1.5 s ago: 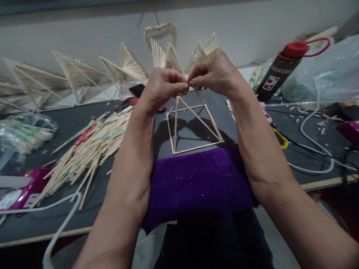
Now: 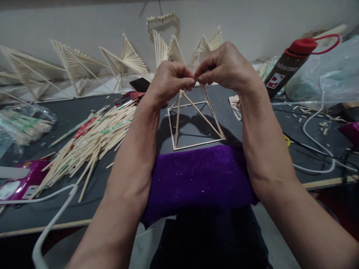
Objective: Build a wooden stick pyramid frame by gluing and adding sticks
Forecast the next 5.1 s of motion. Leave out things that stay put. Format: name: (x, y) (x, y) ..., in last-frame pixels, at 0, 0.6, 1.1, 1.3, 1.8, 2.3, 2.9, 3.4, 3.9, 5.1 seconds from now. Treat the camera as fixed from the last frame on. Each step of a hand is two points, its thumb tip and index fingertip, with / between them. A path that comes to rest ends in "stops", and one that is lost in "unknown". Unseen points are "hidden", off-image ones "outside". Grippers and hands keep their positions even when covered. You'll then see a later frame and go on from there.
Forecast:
right hand: (200, 82)/(193, 81) (201, 81)/(193, 82) (197, 81)/(194, 81) (195, 81)/(194, 81) (193, 79)/(194, 80) (194, 79)/(193, 82) (192, 80)/(193, 82) (193, 81)/(194, 83) (198, 84)/(197, 85) (195, 79)/(195, 80)

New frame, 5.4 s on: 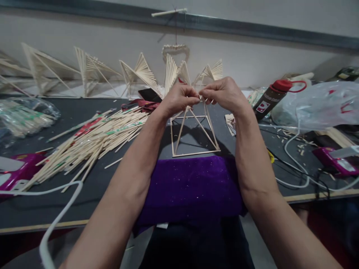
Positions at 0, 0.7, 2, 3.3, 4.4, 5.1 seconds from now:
pink hot glue gun: hidden hidden (264, 107) (223, 104) (254, 92) (252, 121)
right hand: (201, 93)/(201, 97) (213, 79)/(212, 83) (267, 112)/(262, 113) (230, 107)/(232, 113) (260, 98)/(258, 99) (251, 122)/(253, 126)

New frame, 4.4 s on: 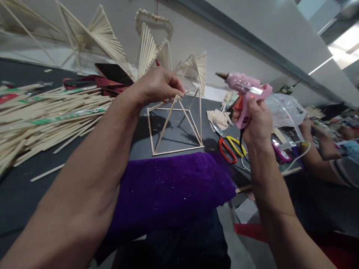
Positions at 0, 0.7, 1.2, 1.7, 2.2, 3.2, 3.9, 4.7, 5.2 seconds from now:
pink hot glue gun: (247, 91) (230, 120) (231, 121) stops
right hand: (247, 98)/(244, 100) (229, 121)/(229, 125) (203, 89)/(200, 85) (195, 89)/(191, 88) (193, 90)/(189, 89) (194, 88)/(189, 87) (192, 88)/(189, 91) (190, 87)/(188, 92) (188, 87)/(190, 97)

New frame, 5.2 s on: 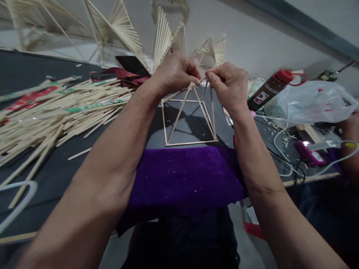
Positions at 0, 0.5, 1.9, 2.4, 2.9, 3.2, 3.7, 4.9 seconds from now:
left hand: (199, 84)/(200, 84) (199, 84)/(201, 83) (199, 84)/(200, 83) (199, 84)/(201, 83) (200, 84)/(200, 83) (199, 84)/(200, 84) (197, 83)/(200, 82) (205, 80)/(201, 83)
right hand: (205, 71)/(206, 84) (205, 72)/(204, 81) (204, 74)/(204, 79) (204, 72)/(204, 78) (204, 74)/(203, 77) (209, 70)/(205, 77) stops

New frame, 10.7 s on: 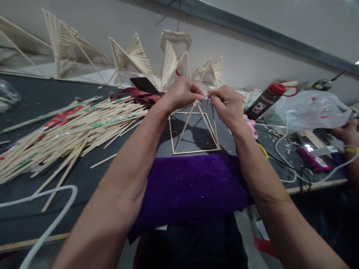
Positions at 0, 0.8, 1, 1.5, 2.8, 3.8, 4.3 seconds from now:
right hand: (213, 97)/(205, 97) (212, 95)/(204, 93) (212, 96)/(205, 95) (208, 93)/(205, 97) (209, 88)/(206, 96) (211, 92)/(208, 97) (210, 92)/(206, 97)

